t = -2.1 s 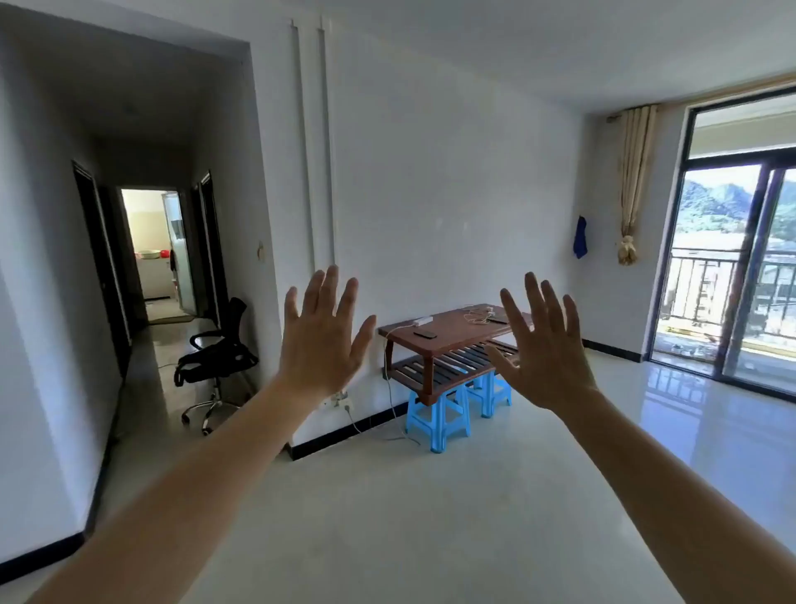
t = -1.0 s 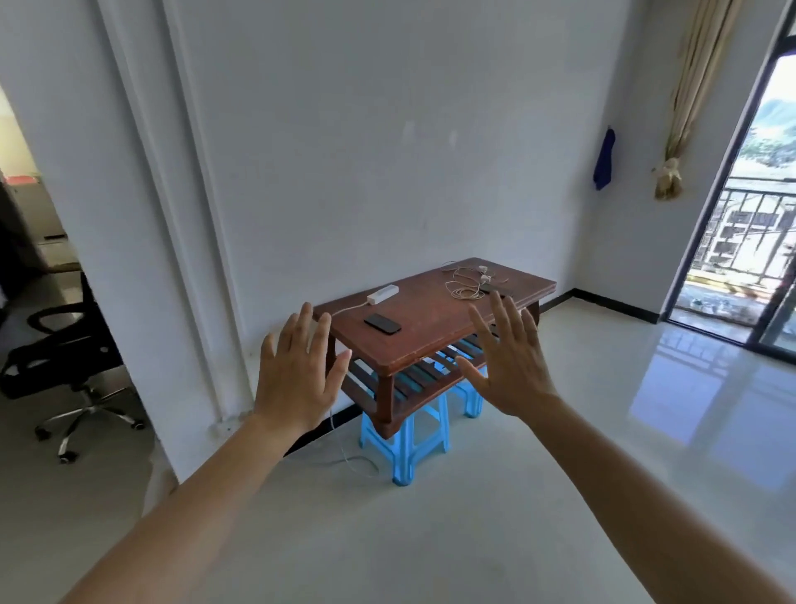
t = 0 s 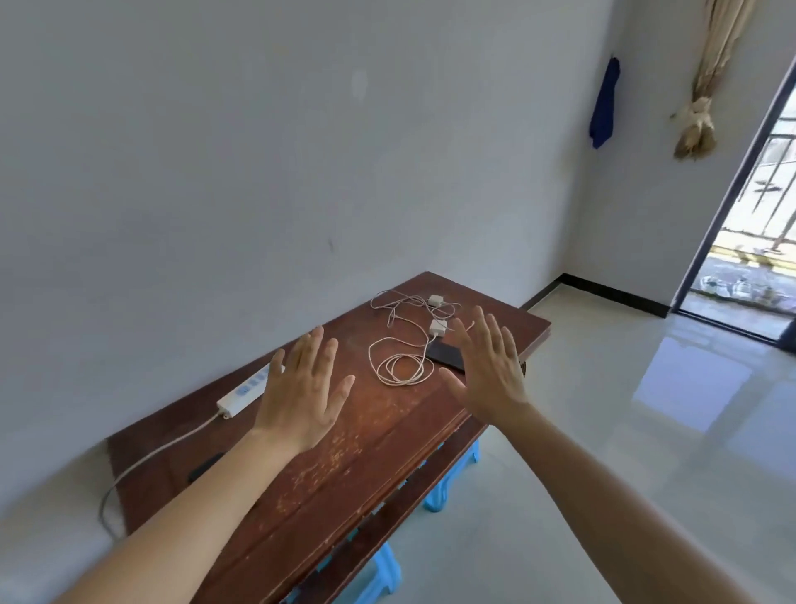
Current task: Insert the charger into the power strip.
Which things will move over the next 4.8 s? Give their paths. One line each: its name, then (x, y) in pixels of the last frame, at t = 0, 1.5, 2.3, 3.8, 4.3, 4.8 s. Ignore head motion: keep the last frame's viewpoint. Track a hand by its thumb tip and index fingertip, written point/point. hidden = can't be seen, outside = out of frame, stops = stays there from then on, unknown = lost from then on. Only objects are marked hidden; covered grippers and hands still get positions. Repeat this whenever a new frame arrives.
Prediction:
small white charger with cable: (435, 301) (439, 299) (409, 234) (294, 329) (247, 361) (209, 377)
left hand: (350, 375)/(330, 342) (418, 335)/(403, 335) (378, 310)/(360, 307) (234, 414)/(232, 416) (216, 426)/(220, 395) (190, 437)/(194, 405)
right hand: (441, 369)/(460, 321) (439, 307)/(435, 300) (401, 242)/(396, 236) (298, 333)/(304, 329) (248, 376)/(256, 362) (220, 383)/(214, 375)

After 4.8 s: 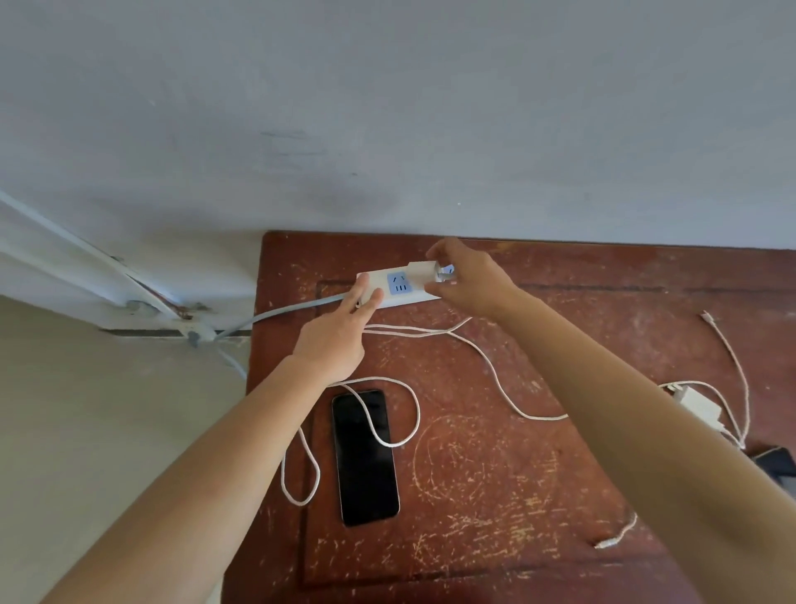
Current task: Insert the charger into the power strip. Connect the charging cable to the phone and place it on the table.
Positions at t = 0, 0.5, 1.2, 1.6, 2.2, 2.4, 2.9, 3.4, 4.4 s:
small white charger with cable: (425, 274) (421, 270) (411, 276) (403, 281) (394, 281) (405, 287) (409, 301) (442, 310) (489, 421)
black smartphone: (366, 457) (366, 457) (366, 457) (366, 457) (366, 457) (366, 457) (366, 457) (366, 457) (369, 481)
left hand: (352, 331)/(378, 282) (356, 335)/(377, 282) (362, 342)/(359, 290) (346, 342)/(347, 292) (347, 344)/(349, 298) (333, 346)/(338, 334) (415, 369)/(435, 383) (474, 480)/(453, 467) (413, 499)/(373, 475)
right hand: (432, 287)/(429, 257) (428, 279)/(418, 258) (428, 270)/(404, 254) (410, 282)/(401, 261) (409, 289)/(395, 268) (419, 307)/(429, 247) (559, 527)/(589, 495) (637, 531)/(618, 517) (658, 550)/(619, 538)

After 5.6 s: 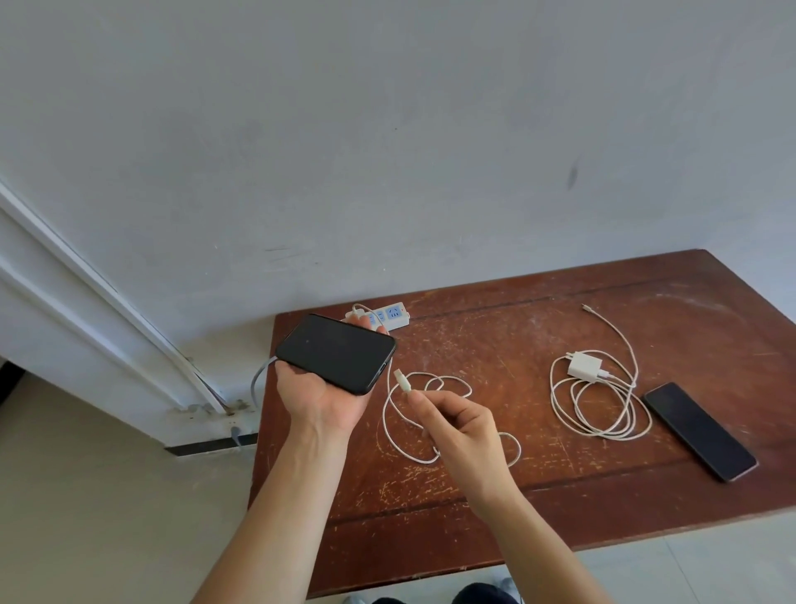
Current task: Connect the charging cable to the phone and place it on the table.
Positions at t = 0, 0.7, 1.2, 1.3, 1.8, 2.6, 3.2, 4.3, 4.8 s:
small white charger with cable: (404, 392) (396, 392) (396, 395) (396, 394) (396, 395) (355, 321) stops
black smartphone: (336, 352) (331, 350) (336, 339) (337, 339) (341, 341) (359, 372) (355, 380) (344, 413) (340, 403)
left hand: (310, 333)/(350, 315) (300, 322)/(345, 310) (301, 307)/(352, 302) (295, 308)/(353, 302) (296, 315)/(357, 307) (311, 339)/(360, 335) (318, 348)/(358, 345) (323, 408)/(333, 398) (321, 387)/(331, 393)
right hand: (417, 394)/(404, 400) (406, 390)/(395, 406) (405, 387)/(396, 401) (408, 390)/(397, 405) (404, 388)/(401, 416) (411, 399)/(393, 409) (404, 405)/(387, 414) (371, 441)/(366, 439) (371, 449)/(365, 429)

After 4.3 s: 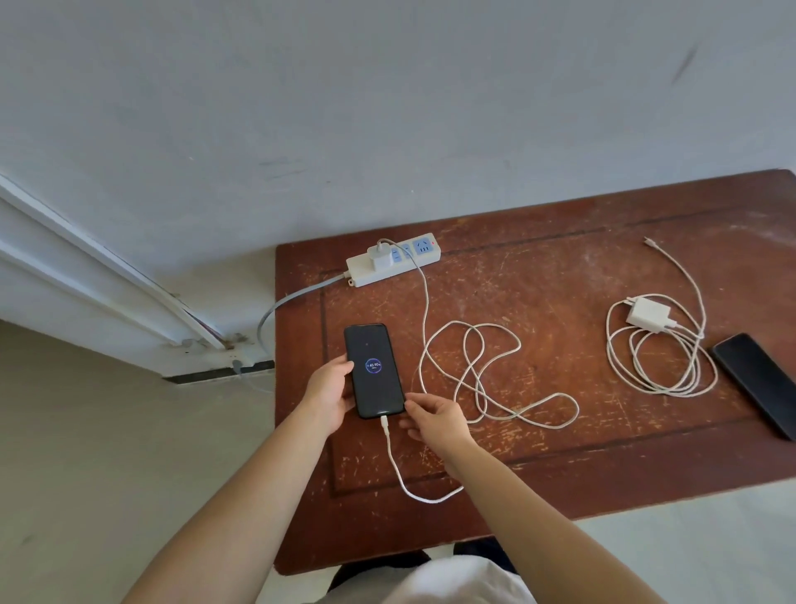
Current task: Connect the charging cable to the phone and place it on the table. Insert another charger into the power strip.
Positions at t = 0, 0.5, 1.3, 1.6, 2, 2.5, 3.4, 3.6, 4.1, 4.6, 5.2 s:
large white charger with cable: (648, 314) (648, 314) (648, 314) (648, 314) (648, 314) (649, 325) (610, 352) (575, 321) (477, 240) (437, 250) (419, 235)
left hand: (351, 367)/(360, 353) (347, 342)/(356, 347) (381, 342)/(374, 327) (540, 330)/(525, 303) (606, 379)/(586, 351) (587, 382)/(578, 359) (613, 335)/(604, 329) (569, 297)/(566, 301) (408, 272)/(397, 261) (398, 298)/(385, 252) (391, 297)/(381, 252)
right hand: (410, 404)/(402, 399) (407, 410)/(397, 385) (474, 366)/(483, 343) (666, 385)/(691, 361) (707, 357)/(721, 318) (677, 346)/(663, 320) (645, 347)/(623, 334) (603, 327)/(589, 305) (490, 241)/(493, 234) (443, 248)/(444, 232) (430, 227)/(410, 219)

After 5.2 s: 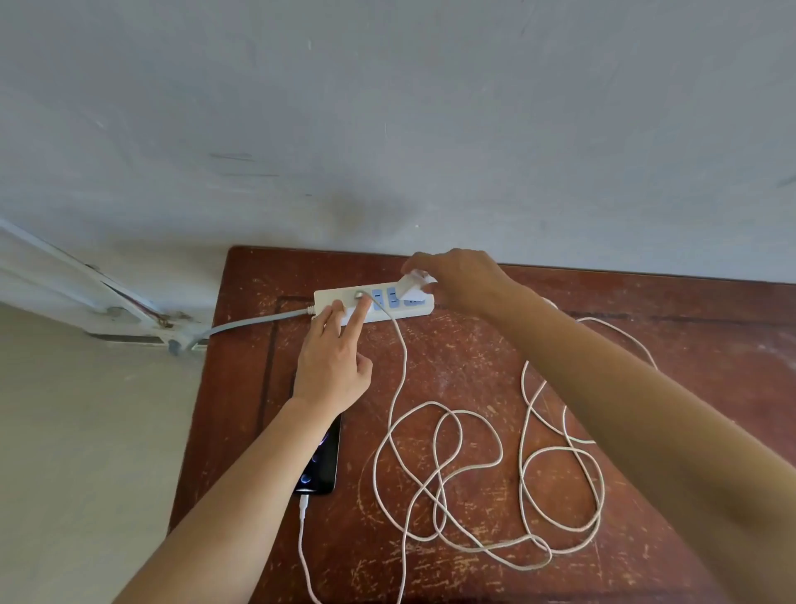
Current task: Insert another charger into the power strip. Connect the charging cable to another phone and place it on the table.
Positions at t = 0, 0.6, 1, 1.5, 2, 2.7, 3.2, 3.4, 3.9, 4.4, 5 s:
large white charger with cable: (413, 284) (406, 288) (395, 292) (395, 295) (403, 290) (403, 290) (403, 290) (403, 290) (403, 290) (387, 288) (507, 340)
black smartphone with light rim: (751, 549) (751, 549) (751, 549) (751, 549) (751, 549) (751, 549) (743, 518) (737, 497) (648, 473) (599, 454) (711, 411)
left hand: (360, 356)/(360, 298) (361, 357)/(361, 298) (358, 358)/(362, 299) (359, 362)/(362, 298) (379, 390)/(376, 355) (615, 499)/(610, 461) (691, 490)/(633, 453) outside/(691, 440) (687, 401)/(653, 432) (580, 396)/(618, 410) (721, 352)/(780, 374)
right hand: (429, 282)/(406, 263) (432, 279)/(403, 263) (424, 290)/(391, 278) (425, 288)/(407, 289) (519, 373)/(521, 325) (736, 564)/outside (765, 567)/(765, 531) (768, 547)/(739, 510) (704, 461)/(681, 435) (666, 395)/(661, 389) outside

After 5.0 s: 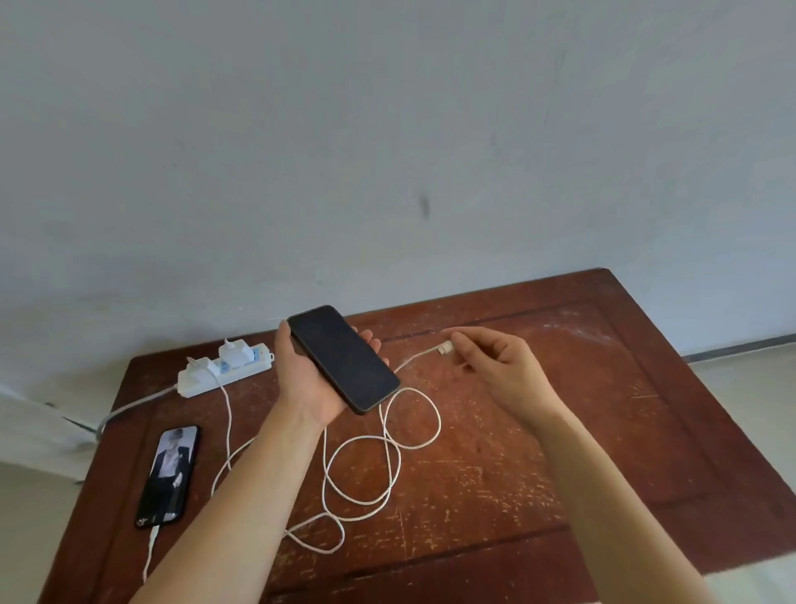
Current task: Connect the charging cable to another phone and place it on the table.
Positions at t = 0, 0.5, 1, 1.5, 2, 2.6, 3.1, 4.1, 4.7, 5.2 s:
black smartphone with light rim: (343, 359) (337, 364) (340, 370) (327, 372) (347, 376) (367, 387) (394, 393) (404, 395) (467, 393) (501, 387)
left hand: (299, 317)/(349, 321) (280, 332)/(346, 320) (288, 342)/(344, 319) (268, 344)/(340, 324) (285, 337)/(363, 332) (309, 345)/(384, 344) (332, 336)/(411, 345) (344, 340)/(423, 353) (449, 395)/(461, 387) (483, 392)/(481, 382)
right hand: (456, 340)/(444, 332) (434, 429)/(439, 421) (428, 421)/(403, 424) (404, 431)/(390, 440) (413, 441)/(401, 460) (429, 449)/(418, 472) (471, 434)/(444, 454) (472, 438)/(448, 438) (513, 428)/(497, 427) (536, 421)/(532, 419)

